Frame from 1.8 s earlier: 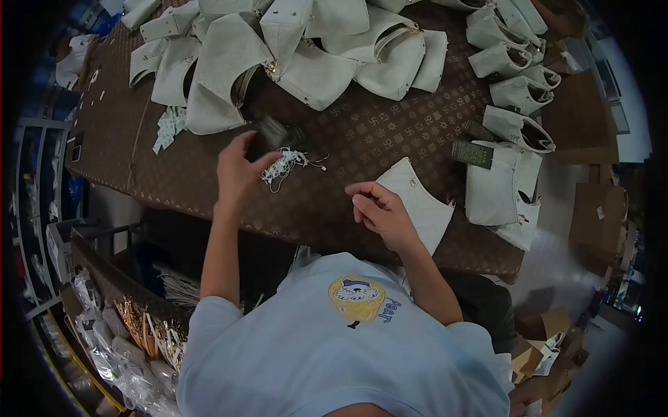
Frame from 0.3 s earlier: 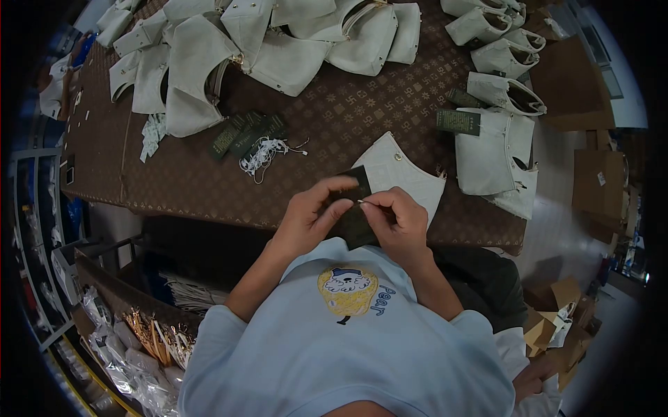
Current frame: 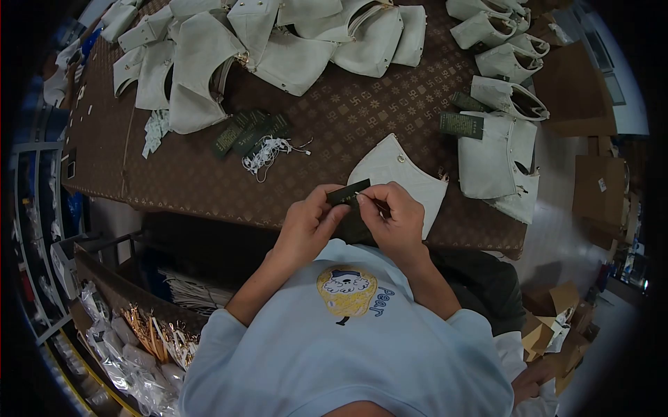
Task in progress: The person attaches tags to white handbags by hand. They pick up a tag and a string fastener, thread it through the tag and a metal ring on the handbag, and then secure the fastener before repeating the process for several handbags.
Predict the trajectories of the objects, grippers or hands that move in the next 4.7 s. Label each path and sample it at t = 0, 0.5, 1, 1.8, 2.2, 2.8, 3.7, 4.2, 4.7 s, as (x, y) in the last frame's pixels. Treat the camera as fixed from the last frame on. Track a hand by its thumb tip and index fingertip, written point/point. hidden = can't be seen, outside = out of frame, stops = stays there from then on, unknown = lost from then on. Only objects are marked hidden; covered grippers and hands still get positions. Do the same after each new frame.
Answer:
white handbag: (402, 179) (402, 179) (402, 179) (402, 179) (406, 188) (395, 191) stops
dark green tag: (348, 193) (356, 197) (376, 230) (390, 203) (385, 201) (372, 208) stops
white string fastener: (358, 195) (369, 193) (397, 210) (415, 169) (407, 178) (395, 184) (394, 176) stops
left hand: (343, 211)/(341, 188) (342, 213)/(348, 196) (391, 209)/(399, 206) (418, 156)/(419, 157) (417, 158)/(418, 158) (397, 161)/(399, 156) (400, 152)/(407, 154) (396, 155)/(403, 158) (400, 153)/(401, 153)
right hand: (362, 198)/(366, 197) (359, 197)/(364, 192) (399, 212)/(396, 213) (420, 171)/(416, 169) (424, 163)/(418, 163) (406, 173)/(411, 175) (402, 161)/(406, 166) (401, 162)/(406, 167) (406, 153)/(406, 156)

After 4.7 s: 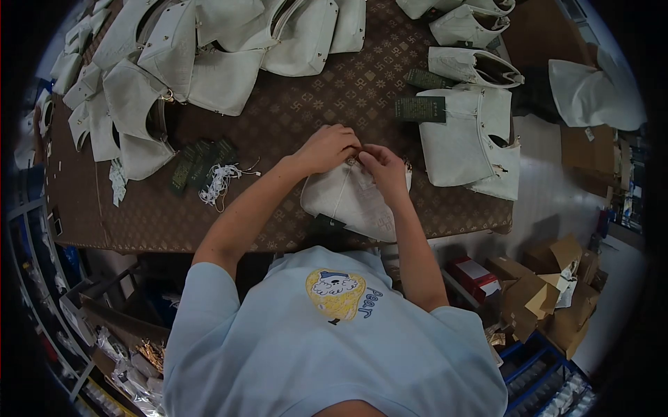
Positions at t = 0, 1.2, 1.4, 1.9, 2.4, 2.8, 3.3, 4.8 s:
dark green tag: (327, 226) (340, 226) (338, 207) (350, 215) (354, 215) (353, 205) (353, 203) (362, 203)
white string fastener: (350, 177) (343, 183) (339, 175) (344, 180) (343, 184) (337, 177) stops
left hand: (352, 156)/(355, 154) (333, 211)/(334, 208) (334, 176)/(331, 170) (339, 182)/(341, 176) (340, 181)/(343, 182) (331, 173)/(333, 176) (327, 176)/(332, 169) (330, 181)/(333, 178)
right hand: (358, 155)/(359, 157) (348, 165)/(348, 167) (347, 176)/(348, 174) (343, 185)/(343, 183) (344, 192)/(346, 191) (345, 185)/(348, 179) (343, 181)/(346, 178) (345, 175)/(352, 157)

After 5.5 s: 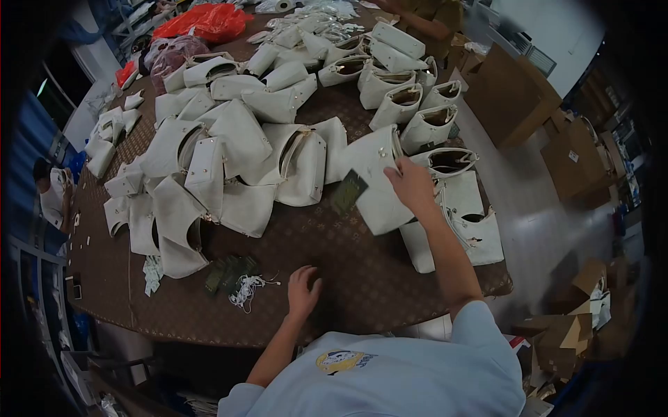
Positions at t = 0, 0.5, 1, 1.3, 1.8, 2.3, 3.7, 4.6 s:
white handbag: (378, 179) (389, 148) stops
white handbag: (333, 146) (331, 149) (355, 135) (342, 253) (326, 298) (350, 311) (346, 284) (346, 284)
dark green tag: (348, 193) (351, 165) (353, 143) (355, 133) stops
white string fastener: hidden hidden hidden hidden hidden hidden (250, 288) (312, 299)
left hand: (318, 279)/(313, 270) (322, 283)/(322, 273) (320, 277)/(315, 266) (294, 246)/(307, 239) (307, 295)/(298, 277) (323, 330)/(306, 304) (245, 286)/(246, 285) (222, 274)/(205, 265)
right hand: (387, 172)/(400, 171) (333, 153)/(350, 134) (365, 146)/(383, 115) (362, 250)/(362, 239) (333, 308)/(338, 294) (363, 289)/(358, 285) (272, 297)/(267, 310) (313, 296)/(310, 299)

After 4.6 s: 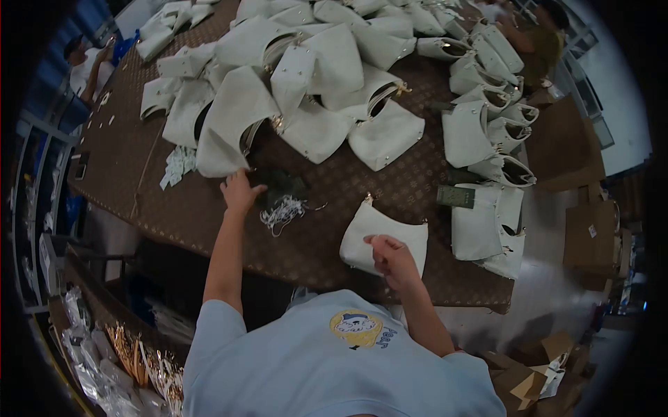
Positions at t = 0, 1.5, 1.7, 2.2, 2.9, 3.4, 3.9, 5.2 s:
white handbag: (383, 240) (383, 240) (383, 240) (383, 240) (383, 240) (383, 240) (383, 240) (359, 248)
dark green tag: (254, 181) (367, 254) (364, 258) (366, 259) (374, 245) (365, 284) hidden hidden
white string fastener: (371, 242) (382, 254) (377, 254) (383, 249) (388, 240) (387, 262) (401, 249) (348, 254)
left hand: (263, 187)/(246, 172) (367, 253)/(379, 242) (370, 259)/(375, 253) (364, 251)/(364, 229) (367, 255)/(373, 236) (382, 259)/(385, 257) (398, 242)/(400, 239) (333, 236)/(336, 224)
right hand: (375, 238)/(366, 241) (389, 255)/(390, 223) (381, 256)/(386, 224) (386, 253)/(389, 251) (388, 237)/(388, 233) (391, 264)/(389, 267) (402, 254)/(400, 253) (349, 254)/(348, 236)

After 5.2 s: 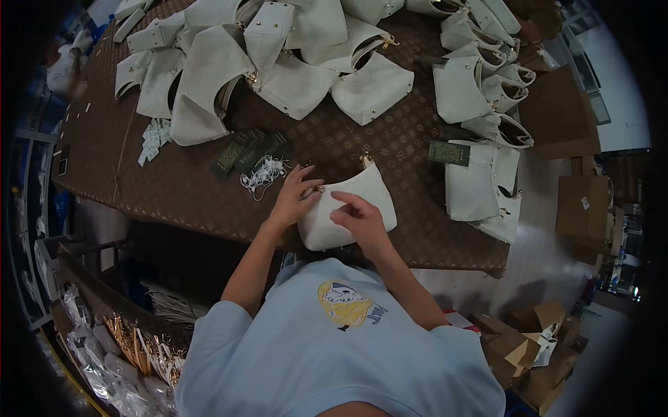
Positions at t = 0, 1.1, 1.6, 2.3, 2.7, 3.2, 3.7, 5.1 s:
dark green tag: hidden (341, 244) (351, 239) (313, 226) stops
white string fastener: (334, 216) (325, 199) (333, 196) (323, 203) (325, 210) (331, 204) (326, 203) (315, 205)
left hand: (318, 197)/(320, 183) (319, 173)/(320, 170) (358, 253)/(341, 216) (313, 221)/(314, 198) (322, 217)/(315, 209) (319, 212)/(317, 214) (312, 211)/(313, 208) (308, 209)/(307, 201)
right hand: (335, 215)/(333, 196) (319, 177)/(319, 171) (329, 178)/(330, 179) (330, 204)/(331, 206) (330, 208)/(332, 210) (333, 205)/(335, 207) (332, 205)/(334, 207) (322, 208)/(322, 205)

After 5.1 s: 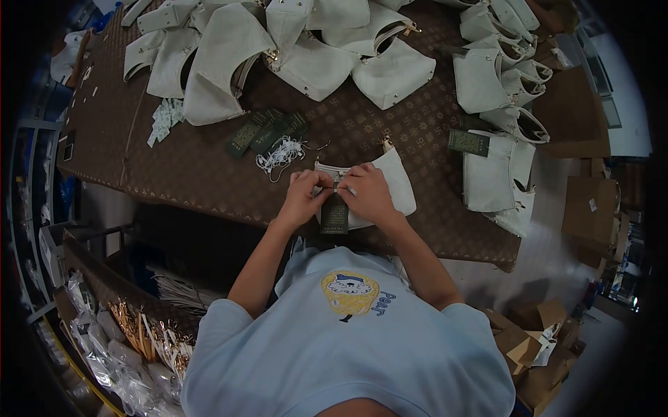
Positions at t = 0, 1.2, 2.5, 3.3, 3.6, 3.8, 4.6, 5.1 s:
white handbag: (366, 191) (398, 200) (487, 172) stops
white handbag: (394, 73) (394, 73) (398, 83) (422, 173) (399, 184) (407, 184) (387, 170) (379, 170)
dark green tag: (334, 214) (349, 195) (469, 141) stops
white string fastener: (335, 188) (388, 180) hidden hidden hidden hidden hidden hidden
left hand: (328, 192)/(327, 183) (351, 178)/(341, 152) (351, 183)/(349, 172) (400, 180)/(391, 180) (387, 154)/(385, 153) (392, 155)/(392, 152) (252, 142)/(234, 129) (256, 161)/(242, 135)
right hand: (342, 191)/(343, 188) (443, 198)/(440, 189) (419, 94)/(436, 93) (429, 205)/(435, 182) (409, 217)/(408, 216) (404, 218)/(404, 217) (382, 203)/(385, 177) (313, 214)/(313, 187)

